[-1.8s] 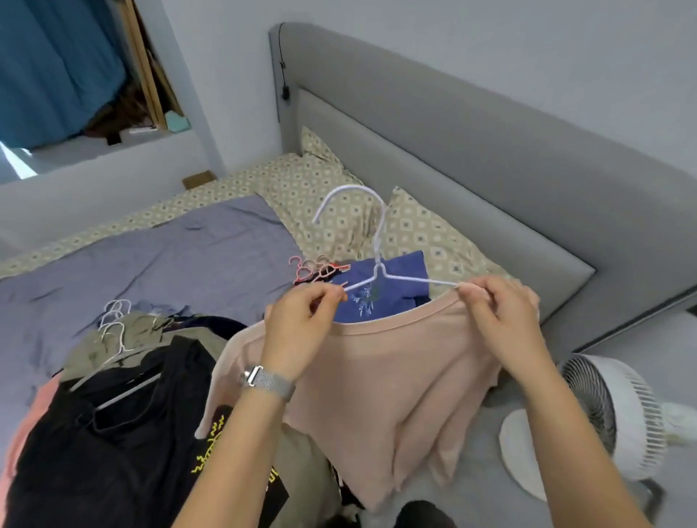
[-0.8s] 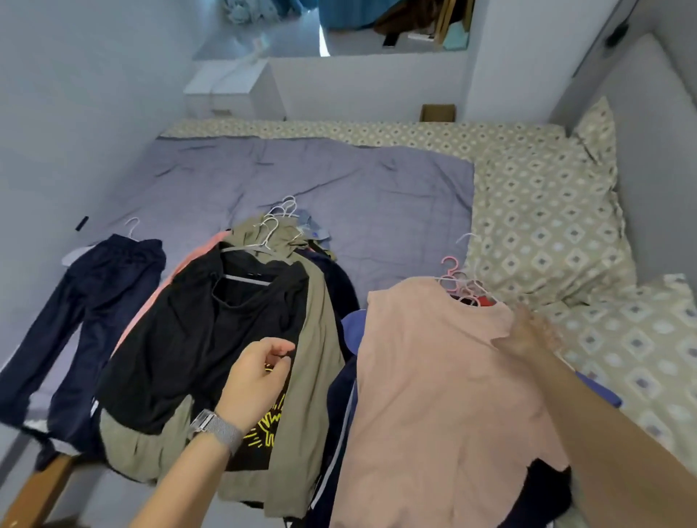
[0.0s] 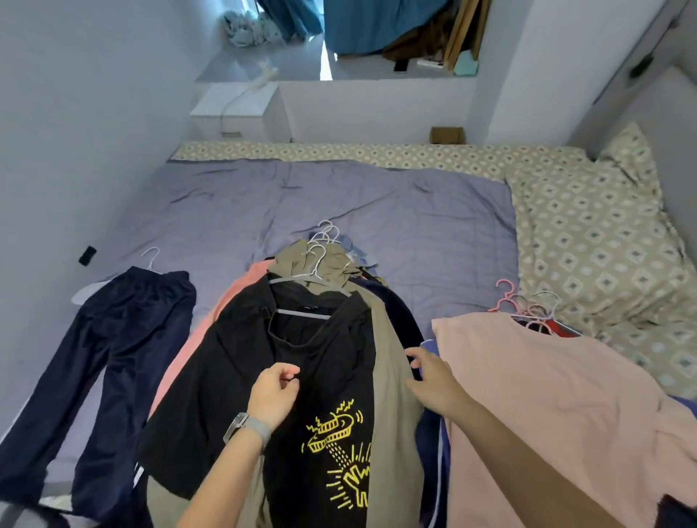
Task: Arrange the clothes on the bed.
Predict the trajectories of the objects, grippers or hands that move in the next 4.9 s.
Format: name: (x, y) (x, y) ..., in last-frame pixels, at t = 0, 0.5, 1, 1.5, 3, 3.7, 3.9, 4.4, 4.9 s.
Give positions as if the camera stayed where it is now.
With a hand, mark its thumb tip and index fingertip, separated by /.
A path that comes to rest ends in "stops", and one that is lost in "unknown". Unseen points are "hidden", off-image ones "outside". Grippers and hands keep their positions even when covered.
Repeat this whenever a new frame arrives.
black shorts with yellow print on hanger: (283, 397) (283, 397) (289, 380) (287, 378) outside outside outside outside outside
left hand: (294, 382)/(300, 372) (259, 330)/(263, 322) (279, 299)/(268, 281) (276, 297)/(266, 310) outside unknown
right hand: (406, 378)/(403, 352) (362, 355)/(364, 337) (390, 370)/(390, 354) (362, 366)/(366, 348) outside outside outside outside outside

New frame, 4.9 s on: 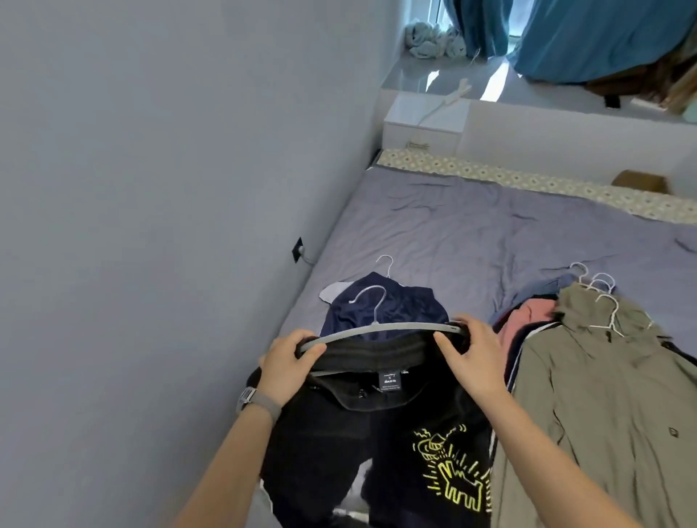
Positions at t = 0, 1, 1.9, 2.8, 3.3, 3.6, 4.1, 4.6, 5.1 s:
black shorts with yellow print on hanger: (376, 435) (361, 381) stops
olive hooded jacket on hanger: (610, 435) (610, 435) (610, 435) (610, 435) (610, 435) (604, 424) (623, 446) (654, 443) (667, 449)
left hand: (323, 345)/(322, 343) (388, 346)/(383, 328) (660, 462)/(626, 424) (623, 394)/(586, 369) (612, 397)/(576, 373) (591, 391)/(573, 365) (612, 387)/(597, 362) (647, 410)/(628, 385) (648, 412)/(633, 382)
right hand: (434, 336)/(448, 322) (478, 417)/(478, 404) outside (673, 385)/(690, 354) (652, 378)/(670, 365) (666, 372)/(680, 375) outside outside outside

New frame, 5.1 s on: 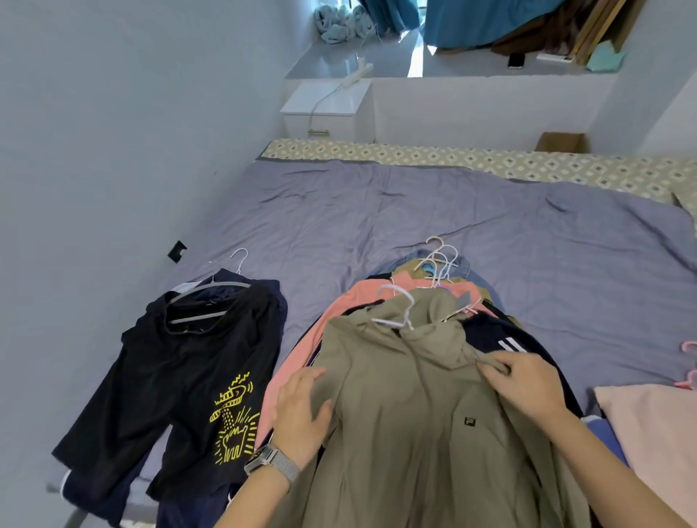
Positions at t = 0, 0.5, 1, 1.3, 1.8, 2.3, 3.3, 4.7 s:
olive hooded jacket on hanger: (414, 435) (417, 464) outside outside outside outside outside outside
left hand: (330, 398)/(326, 364) (339, 407)/(335, 400) outside outside unknown
right hand: (485, 363)/(493, 379) (525, 461)/(598, 499) outside unknown

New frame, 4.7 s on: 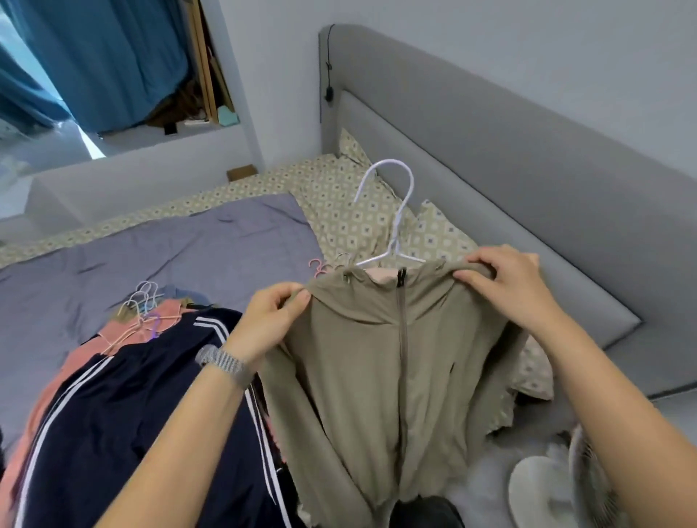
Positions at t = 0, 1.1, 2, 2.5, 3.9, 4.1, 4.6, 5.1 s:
olive hooded jacket on hanger: (397, 381) (376, 374) (402, 329) stops
navy white-striped track pants on purple hanger: (136, 435) (136, 435) (136, 435) (136, 435) (127, 448) (148, 478) outside outside
left hand: (308, 292)/(317, 305) (266, 345)/(266, 333) (102, 379)/(105, 371) (119, 370)/(99, 353) (36, 408)/(27, 416) (49, 467)/(3, 481) outside unknown
right hand: (452, 269)/(459, 271) (372, 281)/(363, 273) (196, 336)/(193, 330) (212, 328)/(204, 325) (163, 350)/(165, 336) (196, 383)/(198, 375) (232, 475)/(230, 441) outside

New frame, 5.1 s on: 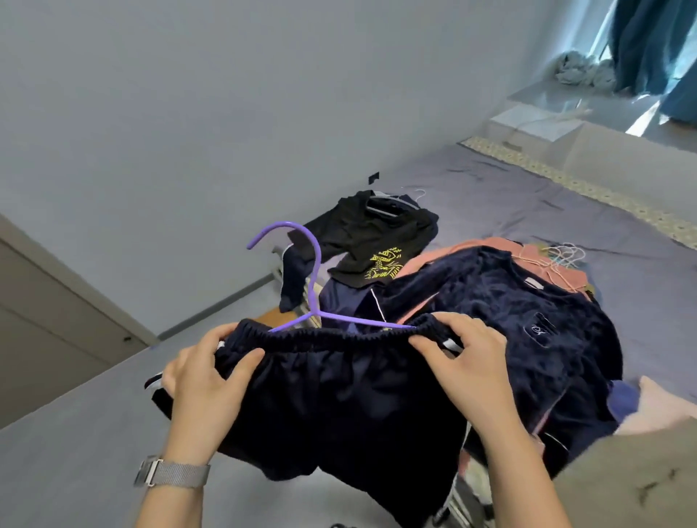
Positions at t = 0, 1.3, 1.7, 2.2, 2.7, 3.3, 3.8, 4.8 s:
navy white-striped track pants on purple hanger: (338, 408) (337, 209) (355, 193) (370, 226) (377, 232) stops
navy velvet top on hanger: (523, 332) (523, 332) (523, 332) (523, 332) (523, 332) (523, 332) (493, 333) (493, 308)
left hand: (267, 341)/(246, 323) (306, 146)/(313, 137) (348, 129)/(351, 121) (377, 164)/(376, 160) (408, 202)/(417, 201) (510, 275)/(510, 257) (499, 275)/(494, 256) (494, 225)/(498, 231)
right hand: (412, 335)/(418, 318) (367, 158)/(375, 159) (397, 140)/(402, 144) (408, 186)/(421, 176) (464, 249)/(468, 252) (568, 329)/(587, 323) (581, 299)/(594, 295) (575, 269)/(579, 288)

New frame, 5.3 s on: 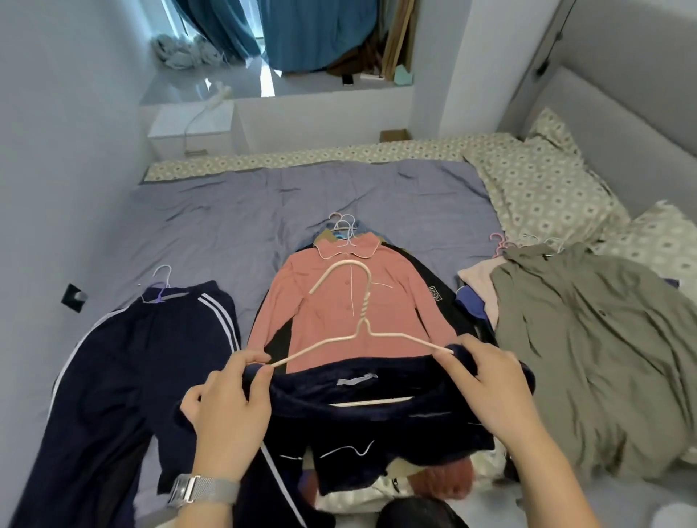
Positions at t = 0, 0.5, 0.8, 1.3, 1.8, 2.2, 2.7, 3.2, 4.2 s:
navy velvet top on hanger: (365, 419) outside outside outside outside outside (616, 303) (579, 296) (497, 263)
left hand: (267, 364)/(277, 359) (384, 432)/(385, 436) (666, 476)/(662, 489) outside outside (683, 230)/(671, 242) (561, 225)/(547, 223) (512, 283)/(499, 280) (317, 292)/(310, 293)
right hand: (437, 348)/(444, 361) outside outside outside outside outside (632, 225)/(626, 217) (562, 235)/(547, 227) (414, 280)/(411, 271)

